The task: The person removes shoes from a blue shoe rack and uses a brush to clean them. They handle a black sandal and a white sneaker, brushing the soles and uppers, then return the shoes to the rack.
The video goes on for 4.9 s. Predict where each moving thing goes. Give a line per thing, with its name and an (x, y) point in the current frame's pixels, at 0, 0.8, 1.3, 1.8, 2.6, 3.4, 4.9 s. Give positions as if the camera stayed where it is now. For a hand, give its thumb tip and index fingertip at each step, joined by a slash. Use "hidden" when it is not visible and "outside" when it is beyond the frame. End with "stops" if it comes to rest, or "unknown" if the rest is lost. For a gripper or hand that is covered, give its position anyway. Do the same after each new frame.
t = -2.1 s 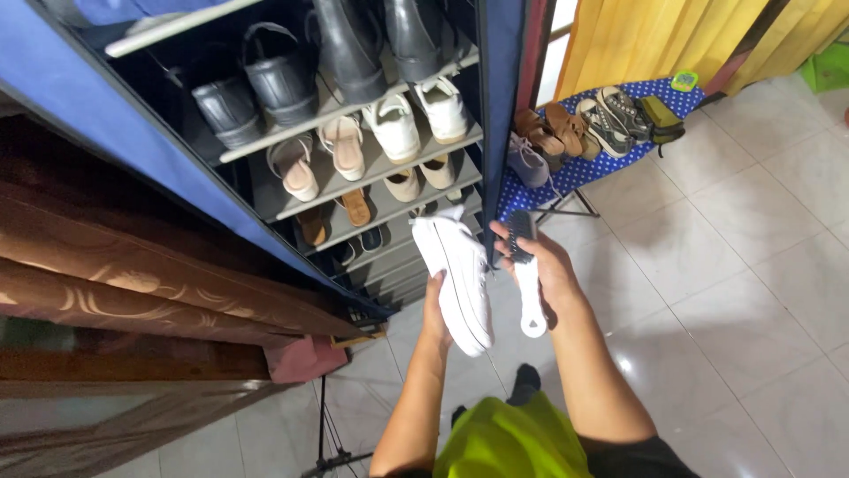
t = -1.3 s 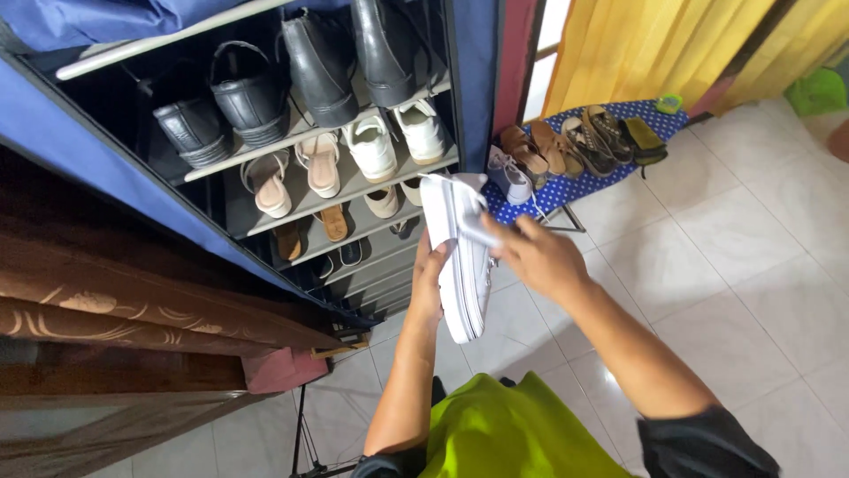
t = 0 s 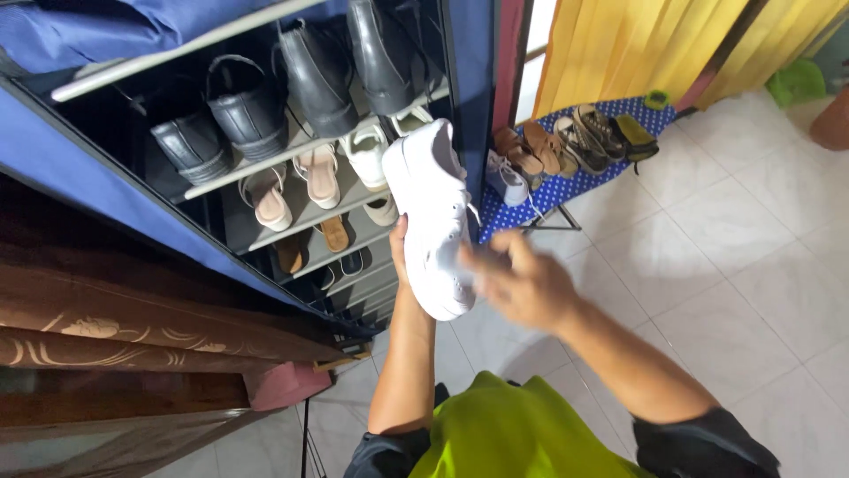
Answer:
white sneaker: (432, 216) (424, 222) (421, 239) (418, 223) (424, 191) (433, 195) (422, 191)
white-handled shoe brush: (475, 263) (473, 262) (477, 288) (478, 265) (516, 226) (479, 231) (475, 215)
left hand: (401, 217)/(434, 196) (396, 216)/(434, 195) (427, 216)/(449, 205) (435, 212)/(431, 193) (427, 214)/(404, 200) (436, 224)/(411, 210) (430, 210)/(409, 202)
right hand: (478, 284)/(464, 249) (484, 282)/(473, 247) (485, 294)/(471, 261) (486, 273)/(479, 236) (507, 250)/(520, 212) (481, 249)/(492, 211) (482, 232)/(487, 190)

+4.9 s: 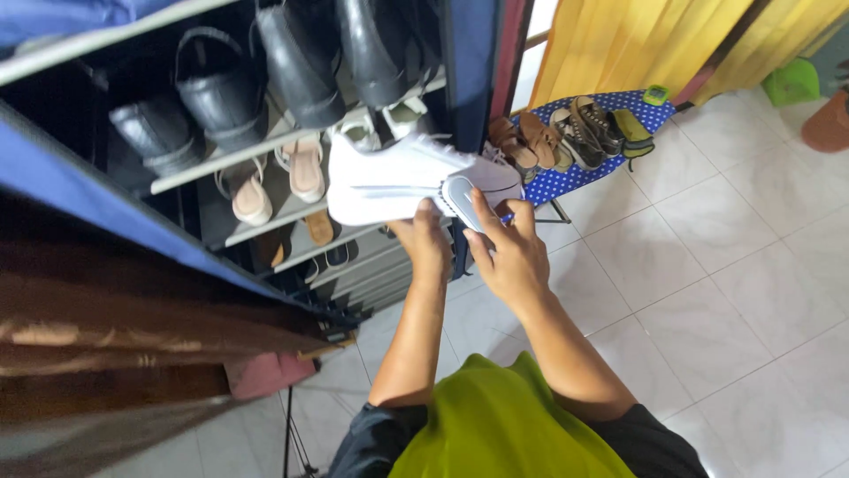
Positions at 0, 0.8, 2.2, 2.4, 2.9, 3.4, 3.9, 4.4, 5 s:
white sneaker: (414, 181) (410, 188) (438, 238) (459, 252) (464, 264) (454, 256) (417, 239) (439, 243) (441, 223)
white-handled shoe brush: (471, 212) (468, 215) (484, 235) (489, 238) (501, 209) (476, 228) (472, 274) (491, 242) (468, 287)
left hand: (422, 202)/(400, 191) (418, 210)/(389, 196) (416, 231)/(444, 221) (433, 235)/(463, 224) (428, 256)/(462, 238) (441, 249)/(459, 233) (433, 237)/(451, 224) (393, 242)/(412, 232) (426, 199)/(445, 193)
right hand: (477, 230)/(485, 187) (471, 241)/(478, 198) (483, 259)/(482, 223) (489, 256)/(489, 217) (494, 235)/(502, 195) (486, 246)/(492, 204) (476, 283)/(472, 247) (498, 255)/(495, 222) (471, 313)/(455, 282)

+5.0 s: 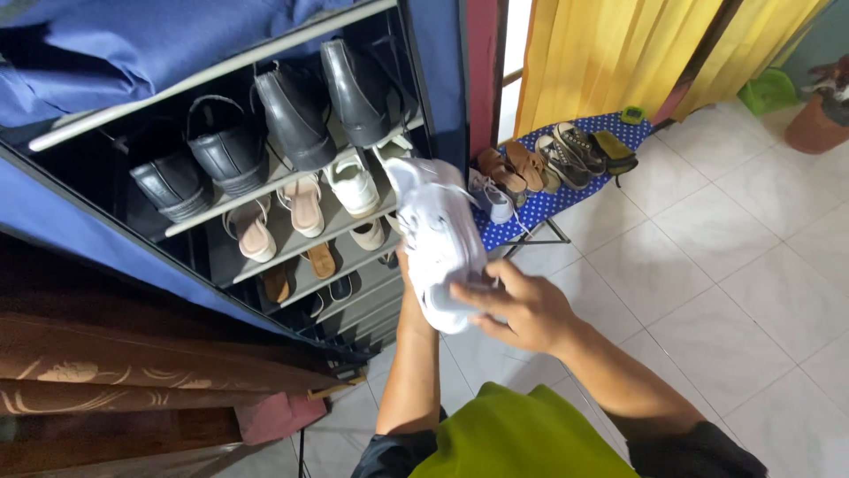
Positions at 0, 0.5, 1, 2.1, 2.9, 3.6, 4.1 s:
white sneaker: (440, 243) (449, 227) (494, 279) (513, 250) (530, 235) (516, 235) (502, 230)
white-handled shoe brush: (467, 295) (500, 293) (538, 175) (573, 191) (573, 199) (559, 196) (541, 215)
left hand: (424, 222)/(440, 214) (410, 218)/(432, 204) (421, 229)/(442, 217) (520, 273)/(496, 219) (531, 271)/(512, 221) (532, 259)/(509, 217) (521, 251)/(504, 209)
right hand: (473, 320)/(453, 290) (508, 303)/(497, 273) (540, 190)/(536, 150) (551, 200)/(556, 163) (569, 211)/(579, 175) (553, 212)/(575, 167) (543, 231)/(561, 181)

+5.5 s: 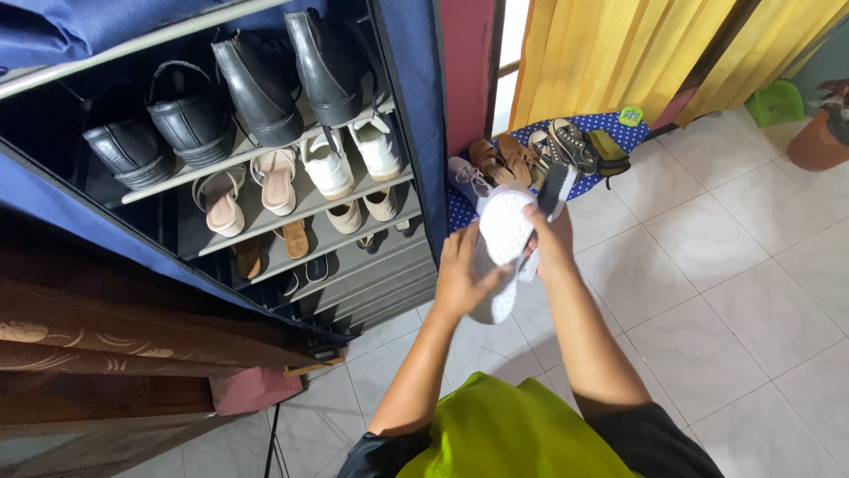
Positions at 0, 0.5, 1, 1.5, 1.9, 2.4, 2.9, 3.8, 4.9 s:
white sneaker: (504, 247) (484, 261) (469, 252) (475, 258) (469, 254) (460, 254) (419, 252) (393, 245) (345, 241)
white-handled shoe brush: (549, 215) (525, 208) (478, 246) (491, 220) (486, 198) (457, 216) (397, 279) (361, 295) (370, 303)
left hand: (503, 270)/(468, 219) (445, 249)/(485, 240) (436, 241)/(474, 240) (447, 241)/(478, 240) (432, 242)/(467, 237) (422, 242)/(458, 237) (394, 237)/(421, 230) (354, 234)/(391, 224) (306, 240)/(349, 224)
right hand: (526, 208)/(536, 195) (511, 199)/(509, 198) (484, 259)/(482, 211) (498, 240)/(490, 198) (488, 236)/(475, 191) (463, 236)/(459, 193) (418, 294)/(389, 261) (387, 309)/(360, 272) (373, 322)/(363, 283)

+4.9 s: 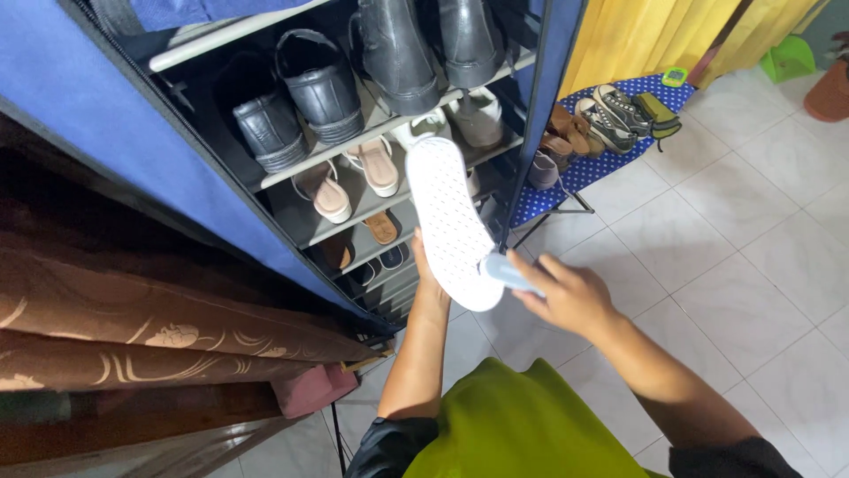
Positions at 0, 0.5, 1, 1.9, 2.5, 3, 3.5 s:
white sneaker: (451, 223) (506, 266) (573, 256) (479, 281) (422, 328) (409, 307) (396, 293)
white-handled shoe brush: (515, 276) (553, 178) (632, 202) (544, 266) (465, 331) (438, 313) (406, 289)
left hand: (414, 226)/(450, 207) (471, 236)/(515, 228) (563, 278)/(535, 225) (490, 306)/(454, 307) (426, 348)/(417, 339) (408, 322)/(404, 315) (390, 297)/(389, 290)
right hand: (516, 296)/(508, 256) (552, 193)/(562, 152) (628, 187)/(621, 192) (517, 295)/(526, 258) (448, 348)/(448, 328) (425, 329)/(428, 307) (402, 298)/(409, 282)

